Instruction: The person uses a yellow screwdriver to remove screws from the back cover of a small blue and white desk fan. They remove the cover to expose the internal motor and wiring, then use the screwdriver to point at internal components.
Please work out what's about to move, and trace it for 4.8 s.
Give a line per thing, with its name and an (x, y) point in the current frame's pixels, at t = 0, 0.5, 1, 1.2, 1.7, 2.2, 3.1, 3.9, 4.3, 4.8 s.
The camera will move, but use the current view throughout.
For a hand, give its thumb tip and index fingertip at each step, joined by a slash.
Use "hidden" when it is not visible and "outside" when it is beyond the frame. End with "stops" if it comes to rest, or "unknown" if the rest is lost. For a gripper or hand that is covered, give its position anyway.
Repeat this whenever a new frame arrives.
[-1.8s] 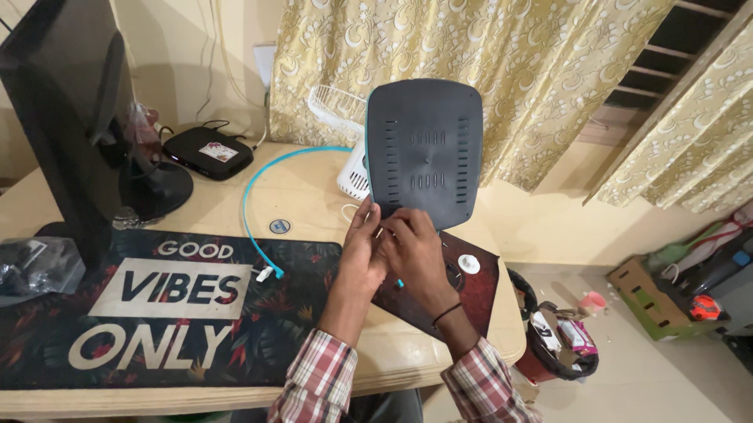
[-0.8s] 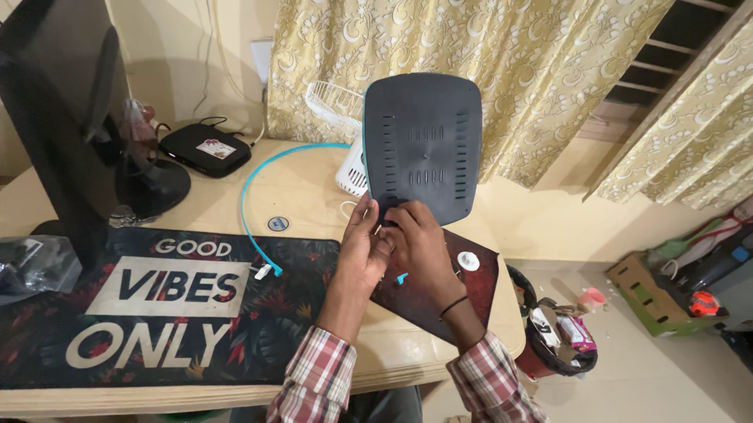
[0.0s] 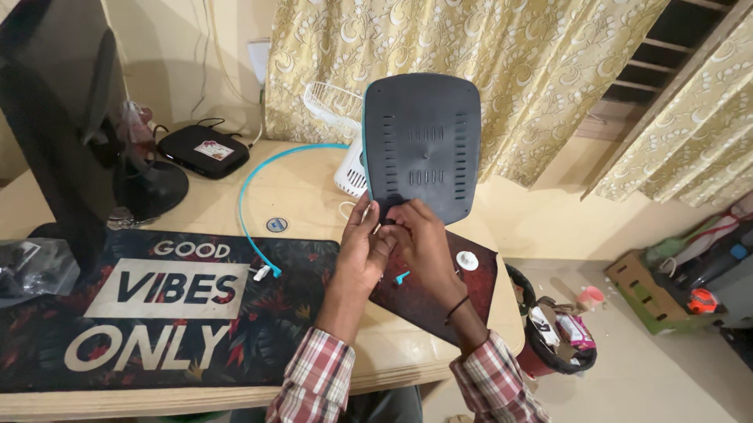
blue and white desk fan: (355, 167) (357, 166) (358, 167) (352, 168) (331, 132) (380, 135) (373, 201) stops
black vented base cover: (422, 150) (426, 152) (429, 157) (424, 154) (399, 156) (365, 210) (357, 270) (333, 275) stops
small black rubber foot with screw: hidden hidden hidden hidden (445, 225) hidden hidden (400, 240) (395, 229) (392, 229)
left hand: (374, 207)/(373, 190) (376, 205)/(371, 190) (386, 213)/(374, 196) (378, 206)/(367, 191) (354, 210)/(345, 195) (315, 246)/(311, 225) (310, 285)/(302, 262) (399, 270)/(389, 242) (389, 250)/(381, 224) (389, 246)/(384, 225)
right hand: (388, 229)/(394, 217) (389, 229)/(393, 219) (391, 229)/(396, 220) (385, 247)/(386, 237) (441, 232)/(447, 228) (387, 264)/(397, 257) (377, 313)/(388, 311) (392, 243)/(407, 240) (391, 232)/(402, 228) (391, 237)/(399, 222)

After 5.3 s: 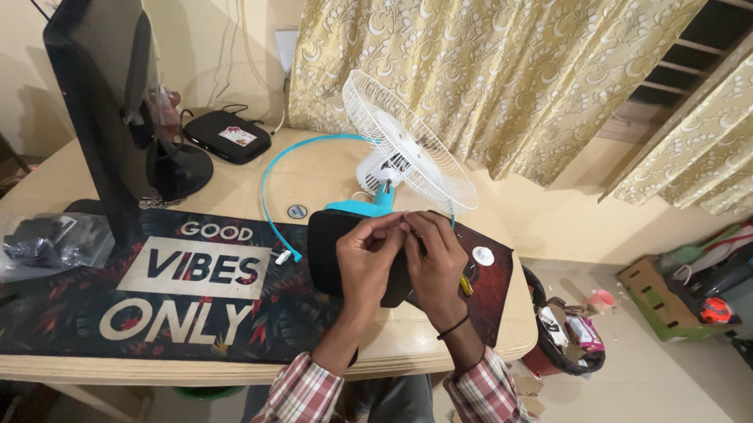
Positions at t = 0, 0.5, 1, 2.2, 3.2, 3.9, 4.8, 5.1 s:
black vented base cover: (353, 257) (353, 257) (353, 257) (370, 252) (370, 251) (369, 251) (359, 262) (345, 267)
small black rubber foot with screw: (405, 223) (404, 221) (408, 223) (495, 230) hidden hidden hidden hidden
left hand: (402, 228)/(402, 214) (401, 227)/(405, 217) (401, 228)/(404, 218) (413, 246)/(412, 227) (411, 248)/(413, 227) (414, 248)/(416, 227) (388, 244)/(392, 224) (343, 235)/(342, 218)
right hand: (406, 229)/(410, 215) (407, 231)/(408, 211) (411, 232)/(412, 215) (492, 232)/(495, 229) (473, 237)/(470, 231) (468, 244)/(469, 242) (422, 231)/(409, 218) (425, 229)/(410, 218)

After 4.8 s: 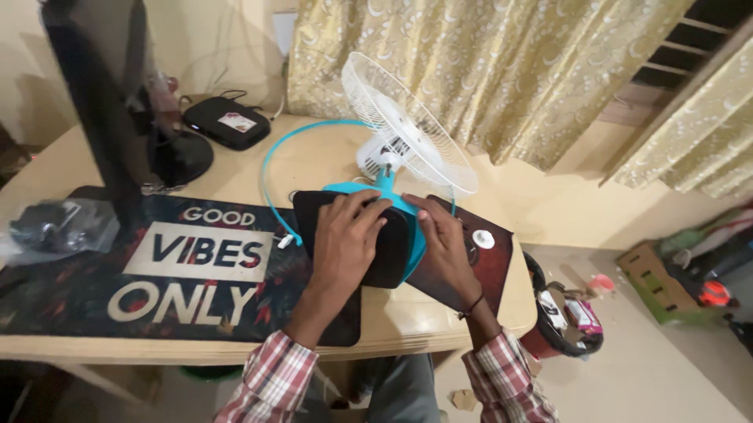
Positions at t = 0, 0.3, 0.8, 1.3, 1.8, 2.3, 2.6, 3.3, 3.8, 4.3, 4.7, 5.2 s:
blue and white desk fan: (387, 179) (381, 175) (381, 180) (380, 178) (377, 177) (377, 176) (377, 176) (382, 177) (388, 174) (395, 171) (402, 161) (405, 151)
black vented base cover: (356, 239) (344, 242) (300, 229) (284, 177) (250, 190) (214, 204) (228, 194) (236, 201) stops
left hand: (385, 222)/(388, 202) (340, 214)/(339, 197) (253, 198)/(243, 186) (202, 197)/(208, 189) (196, 210)/(204, 195) (170, 220)/(167, 224) (207, 221)/(200, 218) (301, 218)/(294, 206) (372, 209)/(364, 187) (383, 197)/(375, 186) (391, 191)/(379, 173) (393, 179)/(376, 157)
right hand: (418, 209)/(404, 197) (420, 207)/(405, 198) (422, 205)/(409, 196) (427, 208)/(412, 197) (426, 212)/(414, 200) (426, 213)/(416, 202) (426, 211)/(416, 199) (423, 200)/(412, 193) (441, 177)/(426, 174) (495, 192)/(484, 181) (458, 266)/(464, 261) (471, 263)/(472, 256)

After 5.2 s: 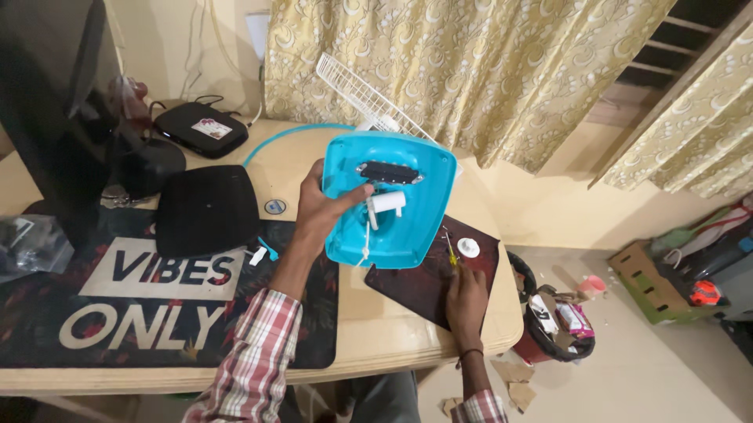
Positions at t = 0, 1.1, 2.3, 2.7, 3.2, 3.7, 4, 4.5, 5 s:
yellow screwdriver: (453, 258) (441, 224) (448, 223) (446, 220) (454, 213) (453, 206) (453, 214) (451, 217) (451, 222)
left hand: (369, 189)/(351, 165) (374, 186)/(365, 180) (375, 189)/(366, 182) (375, 190)/(366, 184) (383, 195)/(372, 185) stops
right hand: (456, 272)/(458, 265) (444, 239)/(450, 224) (458, 237)/(451, 225) (451, 233)/(452, 223) (459, 222)/(456, 214) (459, 238)/(453, 209) (456, 241)/(456, 209) (453, 229)/(459, 229) (446, 235)/(449, 220)

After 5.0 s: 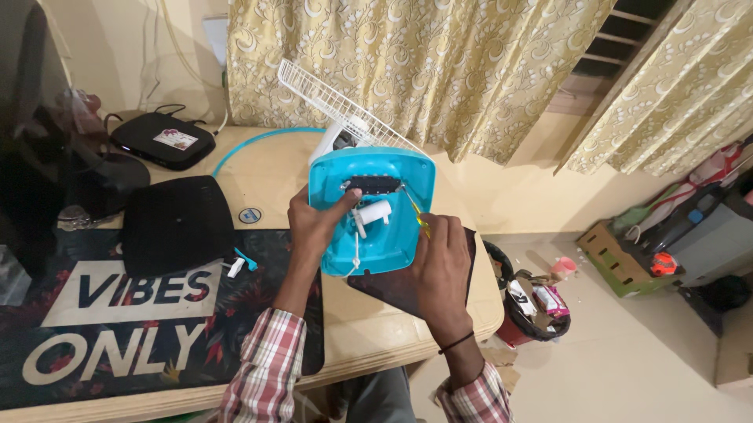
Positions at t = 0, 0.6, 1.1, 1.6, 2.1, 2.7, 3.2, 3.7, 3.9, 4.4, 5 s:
yellow screwdriver: (422, 221) (423, 223) (429, 221) (436, 213) (433, 212) (430, 218) (421, 208) (425, 219) (423, 221) (425, 219) (426, 214)
right hand: (422, 232)/(424, 217) (418, 233)/(424, 212) (429, 226)/(430, 217) (432, 231)/(426, 212) (441, 224)/(444, 211) (434, 222)/(435, 223) (431, 232)/(422, 205) (429, 229)/(428, 208) (427, 229)/(423, 210) (429, 225)/(424, 210) (421, 240)/(419, 203)

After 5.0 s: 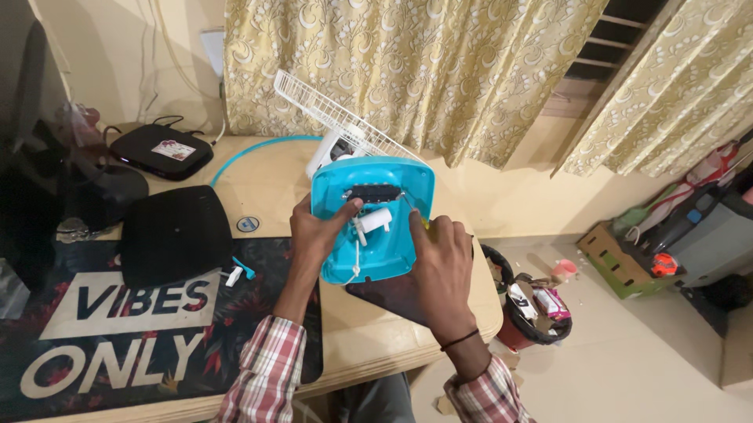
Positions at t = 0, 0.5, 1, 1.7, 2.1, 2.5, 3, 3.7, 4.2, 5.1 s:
blue and white desk fan: (367, 174) (365, 173) (366, 173) (368, 172) (369, 174) (369, 175) (367, 172) (361, 165) (357, 156) (360, 158)
yellow screwdriver: (421, 219) (423, 220) (420, 215) (423, 219) (423, 221) (424, 215) (428, 215) (432, 219) (418, 209) (421, 201)
left hand: (359, 203)/(346, 195) (356, 201)/(345, 192) (361, 202)/(350, 195) (363, 200)/(351, 191) (361, 201)/(350, 192) (364, 203)/(352, 193) (361, 200)/(349, 192) (351, 190)/(339, 181) (345, 180)/(335, 173) (351, 186)/(339, 179)
right hand: (417, 244)/(414, 208) (424, 224)/(420, 213) (421, 220)/(421, 215) (421, 228)/(424, 212) (427, 227)/(420, 226) (427, 230)/(429, 213) (427, 235)/(425, 208) (427, 231)/(431, 207) (429, 221)/(425, 207) (430, 215)/(429, 198)

